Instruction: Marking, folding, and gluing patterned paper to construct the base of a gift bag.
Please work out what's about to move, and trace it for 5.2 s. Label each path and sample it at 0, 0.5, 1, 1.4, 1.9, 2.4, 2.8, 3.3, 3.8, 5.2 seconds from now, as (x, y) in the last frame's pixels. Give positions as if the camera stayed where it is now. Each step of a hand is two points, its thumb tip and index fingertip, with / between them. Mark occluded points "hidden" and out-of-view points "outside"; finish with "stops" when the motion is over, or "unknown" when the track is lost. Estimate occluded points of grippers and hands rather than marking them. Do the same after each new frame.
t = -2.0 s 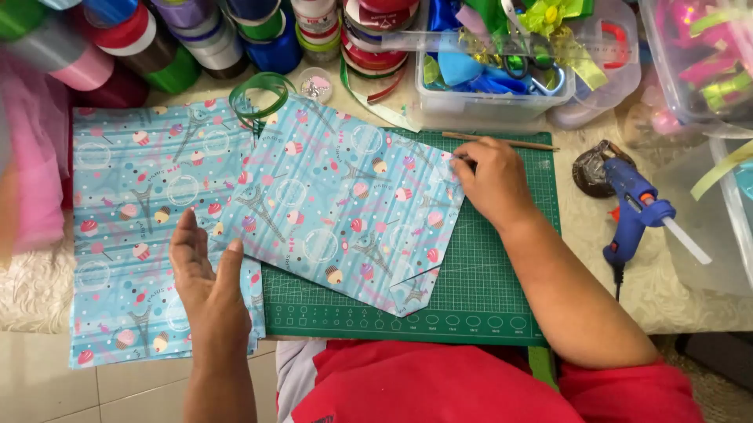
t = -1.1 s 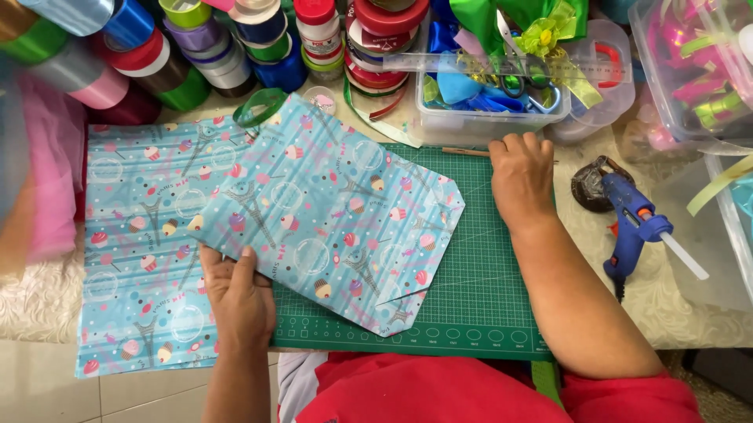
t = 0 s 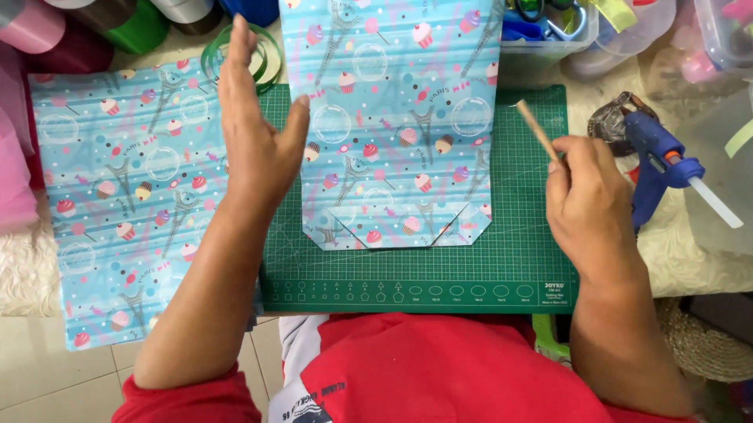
pointed wooden stick: (551, 150) (627, 275) (510, 280) (510, 275) (517, 270) (567, 253) (555, 259) (579, 218) (513, 261) (490, 255)
left hand: (297, 97)/(236, 23) (385, 254)/(403, 215) (386, 203)/(399, 190) (409, 181)/(416, 150) (415, 236)/(428, 226) (414, 242)/(425, 204) (413, 233)/(426, 206) (426, 237)/(439, 217) (423, 164)/(433, 154) (393, 265)/(402, 263)
right hand: (559, 162)/(557, 147) (597, 238)/(544, 208) (478, 253)/(460, 241) (478, 249)/(460, 241) (489, 243)/(468, 234) (529, 224)/(507, 210) (500, 232)/(489, 223) (511, 210)/(500, 209) (483, 228)/(470, 219) (455, 236)/(441, 221)

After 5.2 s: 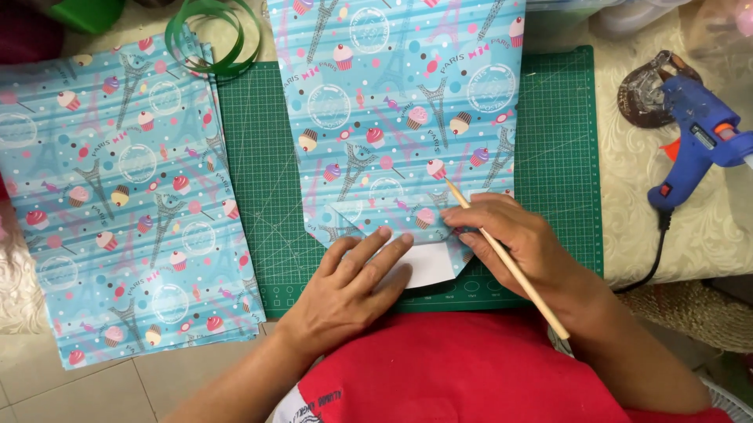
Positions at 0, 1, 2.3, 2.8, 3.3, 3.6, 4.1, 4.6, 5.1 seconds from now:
blue patterned paper gift bag: (402, 103) (402, 98) (403, 117) (400, 119) (397, 119) (396, 119) (400, 120) stops
pointed wooden stick: (507, 260) (494, 263) (493, 238) (484, 220) (536, 229) (527, 221) (530, 231) (527, 245) (604, 266)
left hand: (397, 272)/(408, 271) (382, 223)/(369, 184) (406, 266)/(412, 251) (419, 282)/(442, 205) (426, 280)/(442, 209) (426, 280)/(441, 210) (433, 246)/(449, 151) (439, 267)/(444, 239) (449, 269)/(455, 235)
right hand: (465, 236)/(449, 221) (460, 248)/(451, 245) (476, 229)/(462, 216) (465, 224)/(450, 194) (501, 219)/(507, 196) (494, 213)/(503, 198) (496, 223)/(506, 197) (485, 245)/(498, 214) (541, 237)/(532, 224)

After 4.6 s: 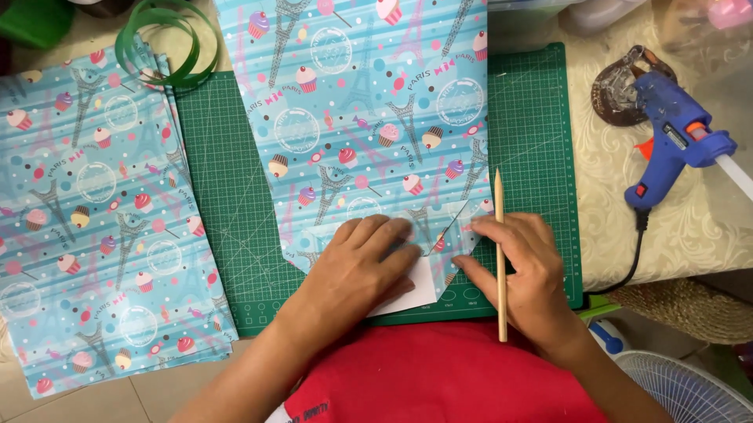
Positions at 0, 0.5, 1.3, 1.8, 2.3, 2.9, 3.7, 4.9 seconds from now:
pointed wooden stick: (500, 255) (575, 278) (516, 232) (517, 213) (523, 206) (537, 188) (554, 168) (485, 254)
left hand: (413, 279)/(416, 251) (422, 281)/(427, 246) (422, 281)/(414, 262) (421, 280)/(413, 265) (421, 278)/(413, 266) (423, 277)/(413, 264) (417, 275)/(419, 261) (416, 273)/(413, 260)
right hand: (459, 254)/(470, 224) (512, 249)/(503, 234) (462, 232)/(454, 243) (466, 218)/(458, 231) (472, 209)/(464, 223) (481, 194)/(475, 207) (499, 172)/(494, 187) (433, 247)/(435, 249)

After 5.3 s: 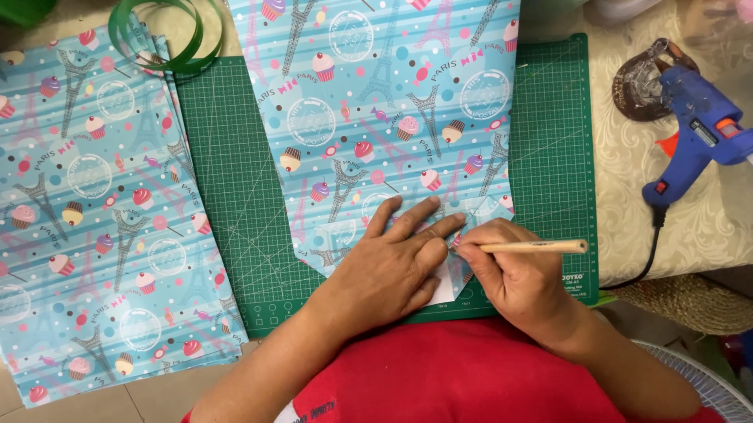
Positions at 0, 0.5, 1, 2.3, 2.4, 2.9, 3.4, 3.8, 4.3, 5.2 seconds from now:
blue patterned paper gift bag: (385, 125) (385, 126) (385, 125) (407, 105) (405, 106) (407, 105) (405, 110) (382, 132) (394, 124) (400, 123)
pointed wooden stick: (521, 247) (522, 245) (573, 189) (371, 196) (371, 196) (378, 215) (387, 223) (415, 214) (421, 232) (438, 229)
left hand: (437, 277)/(432, 260) (440, 278)/(432, 261) (439, 279)/(435, 261) (457, 291)/(450, 235) (457, 291)/(449, 236) (458, 292)/(452, 240) (451, 291)/(443, 242) (335, 267)/(336, 263) (343, 232)/(343, 233) (358, 230)/(351, 214)
right hand: (463, 244)/(459, 249) (465, 243)/(461, 252) (514, 185)/(507, 194) (337, 213)/(332, 214) (337, 214)/(330, 213) (345, 230)/(340, 232) (355, 238)/(353, 243) (366, 227)/(362, 228) (373, 242)/(369, 242) (390, 238)/(381, 240)

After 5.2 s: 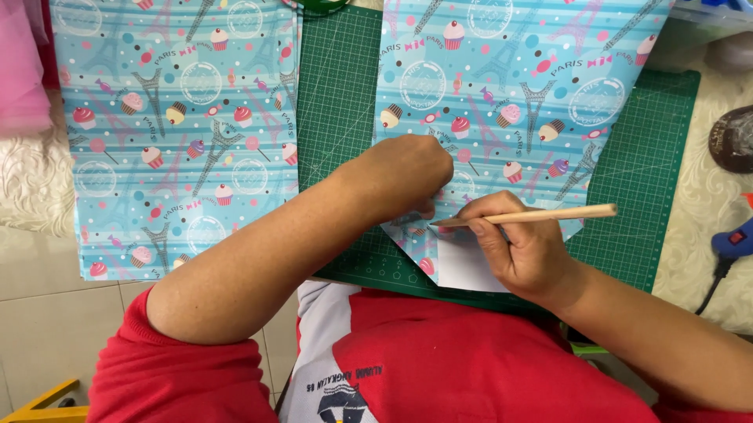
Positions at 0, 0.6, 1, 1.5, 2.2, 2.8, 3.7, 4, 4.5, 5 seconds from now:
blue patterned paper gift bag: (497, 113) (496, 113) (495, 114) (494, 114) (496, 114) (495, 114) (489, 110) (490, 92) (490, 3) (489, 24)
pointed wooden stick: (524, 216) (513, 225) (514, 222) (509, 220) (497, 205) (479, 194) (692, 94) (675, 57) outside (633, 119)
left hand: (426, 204)/(424, 187) (423, 205)/(428, 182) (424, 208)/(428, 182) (420, 203)/(428, 181) (420, 179)/(423, 179) (417, 177)/(418, 181) (391, 34)/outside (398, 20)/outside outside (452, 178)/(468, 128)
right hand: (473, 214)/(460, 214) (463, 225)/(456, 226) (465, 225)/(460, 228) (459, 220)/(452, 223) (447, 208)/(442, 211) (426, 195)/(420, 194) (652, 111)/(662, 84) (612, 94)/(665, 35) (704, 21)/outside (630, 161)/(657, 108)

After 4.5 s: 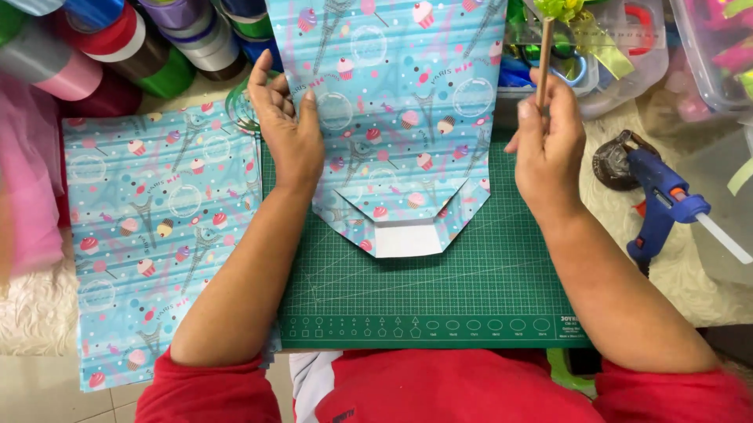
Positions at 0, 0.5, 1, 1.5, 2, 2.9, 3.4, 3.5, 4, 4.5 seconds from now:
blue patterned paper gift bag: (398, 108) (400, 122) (399, 122) (398, 126) (399, 127) (397, 130) stops
pointed wooden stick: (542, 76) (534, 166) (499, 205) stops
blue hot glue gun: (661, 200) (661, 200) (661, 200) (661, 200) (661, 200) (646, 216) (511, 241) (508, 240) (505, 236) (503, 235)
left hand: (308, 95)/(267, 58) (400, 238)/(401, 198) (392, 171)/(401, 159) (421, 227)/(425, 211) (458, 299)/(443, 241) (422, 257)/(418, 249) (425, 255)/(434, 244) stops
right hand: (528, 104)/(530, 76) (539, 199)/(542, 157) (454, 225)/(446, 204) (445, 222)/(441, 191) (616, 253)/(620, 251) (632, 224)/(622, 209) (509, 259)/(518, 276) (506, 259)/(514, 267) (501, 253)/(502, 248) (500, 255)/(506, 256)

